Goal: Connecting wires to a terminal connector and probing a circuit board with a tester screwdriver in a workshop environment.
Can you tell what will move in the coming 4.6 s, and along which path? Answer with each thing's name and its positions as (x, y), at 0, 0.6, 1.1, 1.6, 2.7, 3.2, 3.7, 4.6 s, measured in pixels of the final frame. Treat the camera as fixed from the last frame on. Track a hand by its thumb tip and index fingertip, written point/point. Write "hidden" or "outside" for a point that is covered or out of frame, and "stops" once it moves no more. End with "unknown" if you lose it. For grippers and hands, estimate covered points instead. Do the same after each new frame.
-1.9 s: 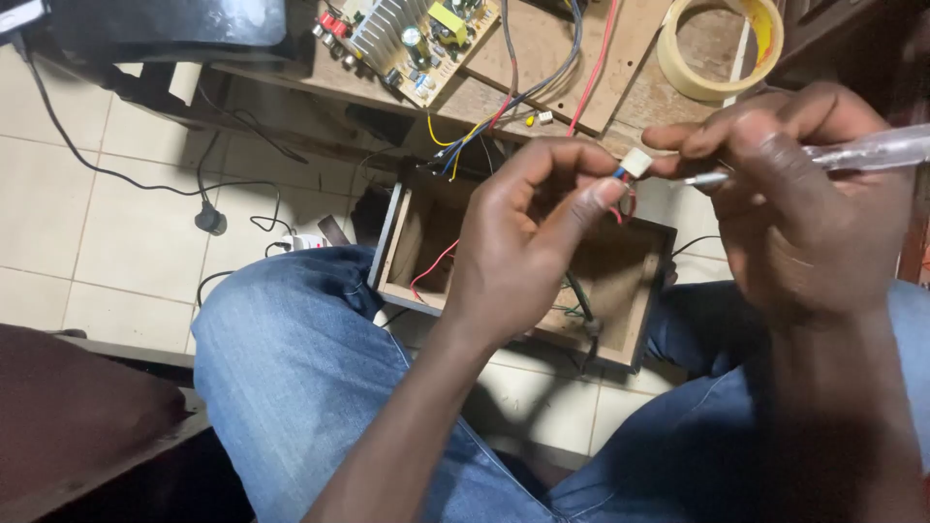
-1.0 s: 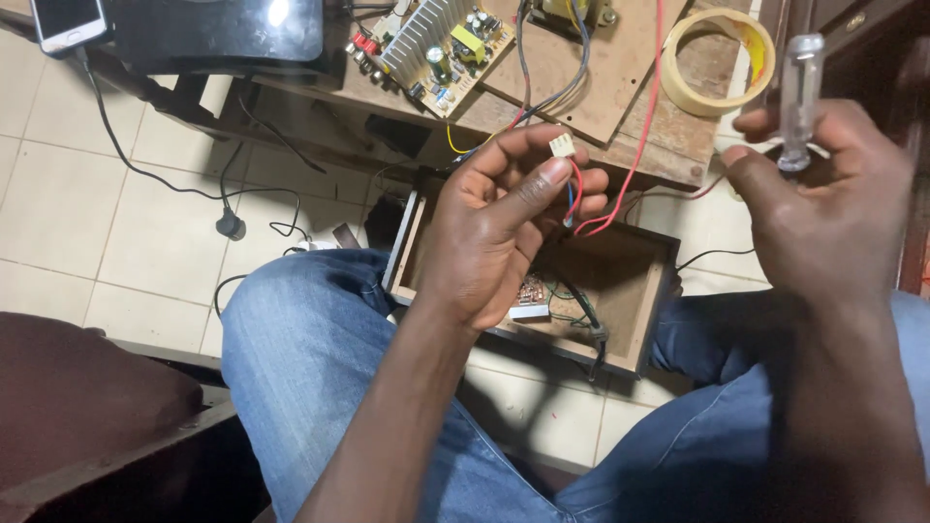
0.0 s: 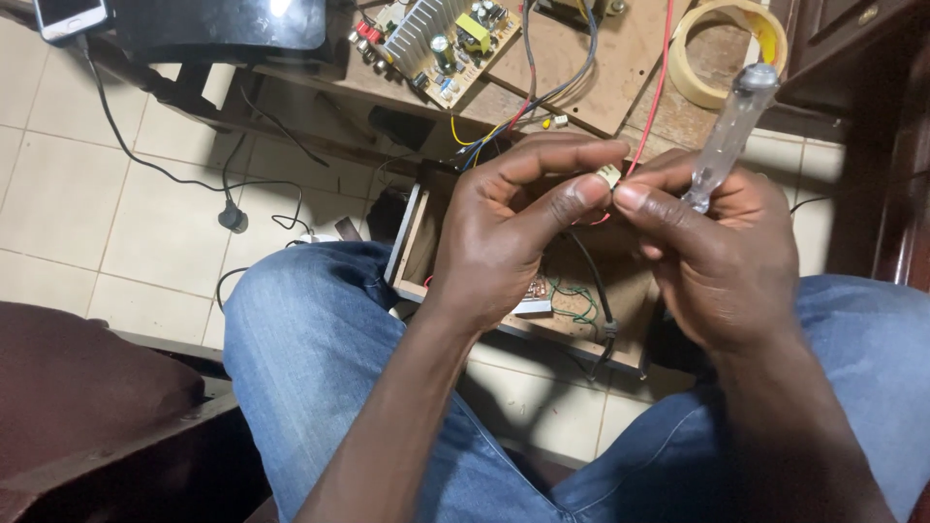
clear-handled tester screwdriver: (722, 151) (726, 149) (718, 157) (735, 141) (762, 154) (747, 168) (744, 163) (742, 109)
white connector with red and blue wires: (607, 176) (606, 183) (608, 193) (603, 172) (616, 176) (616, 179) (617, 185) (620, 150)
left hand: (602, 188)/(616, 151) (605, 204)/(613, 161) (605, 212)/(603, 194) (605, 189)/(615, 152) (605, 193)/(617, 173) (611, 198)/(619, 173) (601, 192)/(614, 170) (624, 185)/(605, 160)
right hand: (623, 200)/(635, 198) (617, 198)/(633, 200) (615, 210)/(629, 214) (635, 191)/(658, 214) (654, 145)/(672, 160) (637, 152)/(669, 166) (637, 160)/(671, 167) (638, 127)/(645, 139)

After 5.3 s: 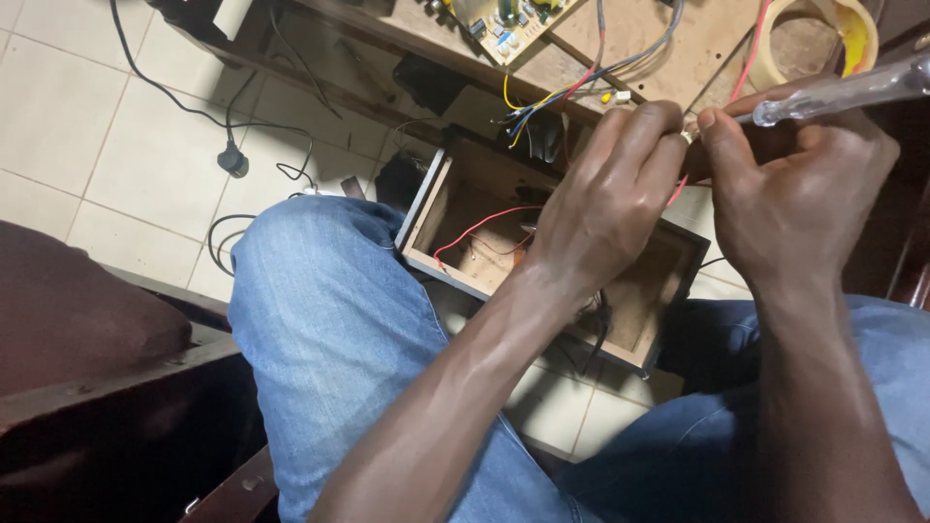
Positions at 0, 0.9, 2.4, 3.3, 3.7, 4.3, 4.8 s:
clear-handled tester screwdriver: (821, 99) (820, 85) (789, 85) (843, 81) (834, 105) (784, 117) (806, 115)
white connector with red and blue wires: (686, 137) (681, 137) (667, 139) (662, 128) (658, 119) (677, 127) (655, 117)
left hand: (672, 141)/(670, 161) (664, 142)/(670, 139) (655, 149)/(652, 149) (654, 160)/(652, 160) (667, 147)/(643, 138) (685, 156)/(684, 110) (650, 137)/(644, 108)
right hand: (709, 108)/(730, 116) (697, 109)/(713, 120) (687, 123)/(706, 123) (718, 87)/(716, 114) (720, 148)/(691, 146) (678, 161)/(700, 139) (697, 146)/(718, 129)

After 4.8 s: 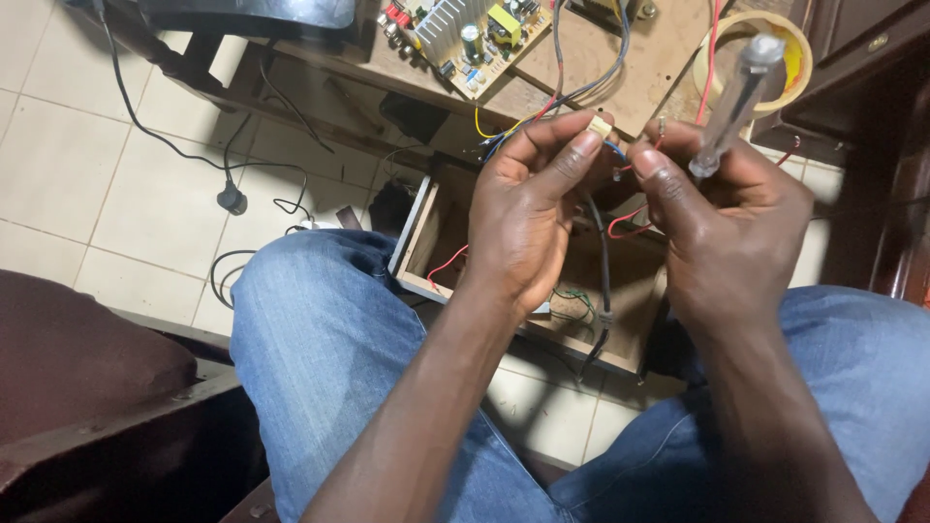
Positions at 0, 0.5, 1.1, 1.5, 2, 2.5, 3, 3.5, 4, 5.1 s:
clear-handled tester screwdriver: (728, 116) (684, 99) (680, 108) (666, 109) (678, 111) (687, 109) (702, 94) (816, 78) (782, 119) (734, 112)
white connector with red and blue wires: (599, 128) (614, 135) (626, 140) (612, 132) (627, 142) (636, 147) (643, 140) (642, 151) (640, 159) (629, 153)
left hand: (594, 145)/(589, 120) (609, 147)/(604, 120) (617, 152)/(617, 126) (606, 144)/(602, 120) (618, 150)/(622, 126) (625, 155)/(628, 135) (632, 165)/(633, 150) (627, 161)/(624, 169) (617, 174)/(614, 177) (621, 165)/(613, 174)
right hand: (638, 151)/(656, 134) (635, 152)/(637, 149) (633, 155)/(646, 147) (619, 164)/(627, 163) (631, 167)/(636, 169) (633, 166)/(648, 160) (645, 170)/(649, 172) (742, 109)/(722, 119) (666, 129)/(686, 136) (647, 135)/(658, 134)

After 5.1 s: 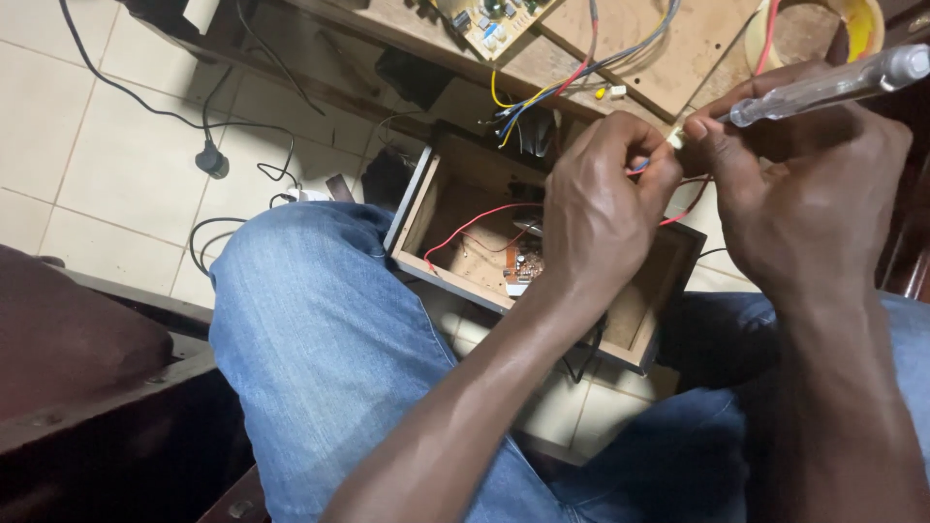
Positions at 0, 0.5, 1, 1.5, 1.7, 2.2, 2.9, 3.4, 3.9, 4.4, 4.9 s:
clear-handled tester screwdriver: (806, 96) (782, 98) (766, 109) (709, 160) (779, 165) (799, 123) (773, 124) (761, 134) (748, 146) (810, 118) (843, 104)
white connector with red and blue wires: (676, 138) (669, 137) (667, 136) (648, 159) (671, 143) (684, 137) (678, 137) (674, 140) (672, 143) (688, 156) (703, 154)
left hand: (663, 151)/(654, 162) (657, 151)/(652, 150) (654, 149)/(645, 149) (647, 182)/(642, 176) (662, 165)/(655, 158) (675, 161)/(666, 149) (667, 158)/(661, 150) (666, 162)/(660, 151) (665, 174)/(663, 158) (672, 171)/(667, 166) (668, 162)/(674, 164)
right hand: (696, 117)/(709, 116) (710, 116)/(720, 119) (694, 118)/(714, 117) (667, 159)/(676, 158) (715, 153)/(712, 156) (715, 124)/(727, 127) (715, 131)/(733, 120) (704, 131)/(723, 128) (686, 139)/(708, 133) (730, 128)/(749, 127) (738, 165)/(724, 121)

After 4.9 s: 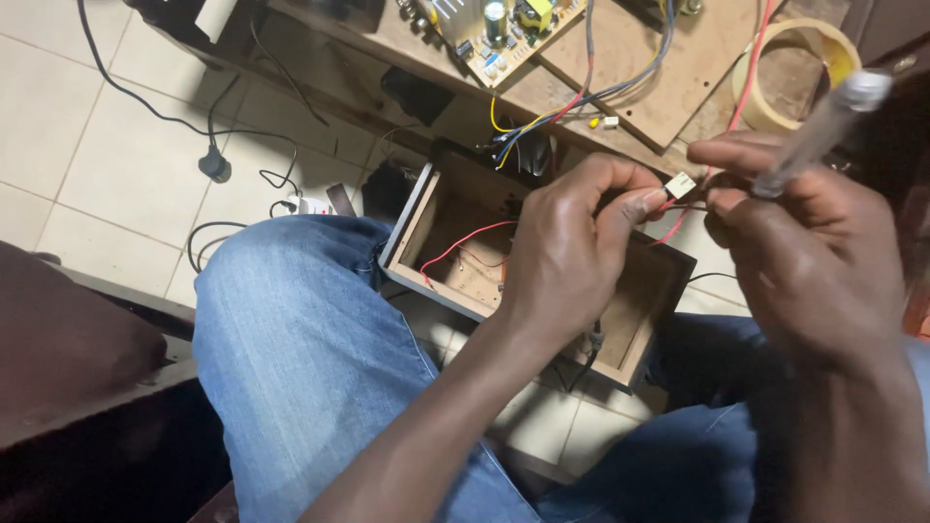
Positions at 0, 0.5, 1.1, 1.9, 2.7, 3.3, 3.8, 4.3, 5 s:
clear-handled tester screwdriver: (808, 145) (825, 148) (874, 155) (892, 153) (862, 147) (830, 157) (841, 158) (815, 141) (792, 143)
white connector with red and blue wires: (679, 186) (681, 192) (737, 175) (768, 179) (706, 183) (667, 185) (651, 173) (659, 165) (658, 165)
left hand: (646, 192)/(652, 194) (653, 196)/(658, 208) (653, 223)/(665, 220) (682, 271)/(691, 245) (651, 199)/(656, 194) (642, 186)/(645, 182) (626, 178)/(639, 184) (638, 162)/(641, 172) (641, 165)/(645, 173)
right hand: (713, 197)/(701, 155) (686, 206)/(691, 184) (751, 186)/(747, 167) (783, 194)/(767, 166) (712, 198)/(716, 175) (668, 201)/(687, 177) (757, 138)/(730, 149) (689, 145)/(715, 152) (680, 144)/(700, 152)

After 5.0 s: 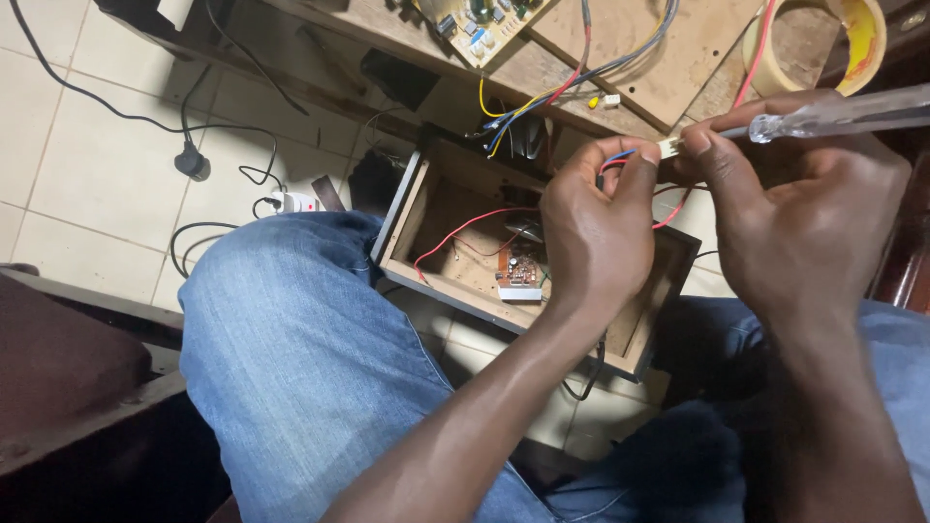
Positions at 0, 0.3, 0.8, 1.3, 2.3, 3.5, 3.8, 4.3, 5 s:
clear-handled tester screwdriver: (821, 119) (801, 147) (796, 135) (712, 182) (798, 127) (770, 144) (771, 146) (866, 137) (854, 155)
white connector with red and blue wires: (668, 148) (666, 149) (657, 150) (621, 161) (665, 153) (654, 154) (652, 151) (686, 149) (693, 188)
left hand: (649, 149)/(653, 157) (647, 150)/(650, 150) (637, 154)/(636, 152) (611, 161)/(610, 155) (644, 161)/(651, 160) (631, 161)/(648, 155) (628, 156)/(648, 159) (664, 151)/(665, 150) (668, 197)/(671, 193)
right hand: (693, 124)/(715, 133) (695, 134)/(700, 138) (684, 123)/(699, 147) (637, 158)/(638, 162) (689, 125)/(705, 142) (682, 132)/(695, 145) (686, 129)/(699, 152) (776, 136)/(808, 99) (692, 197)/(701, 174)

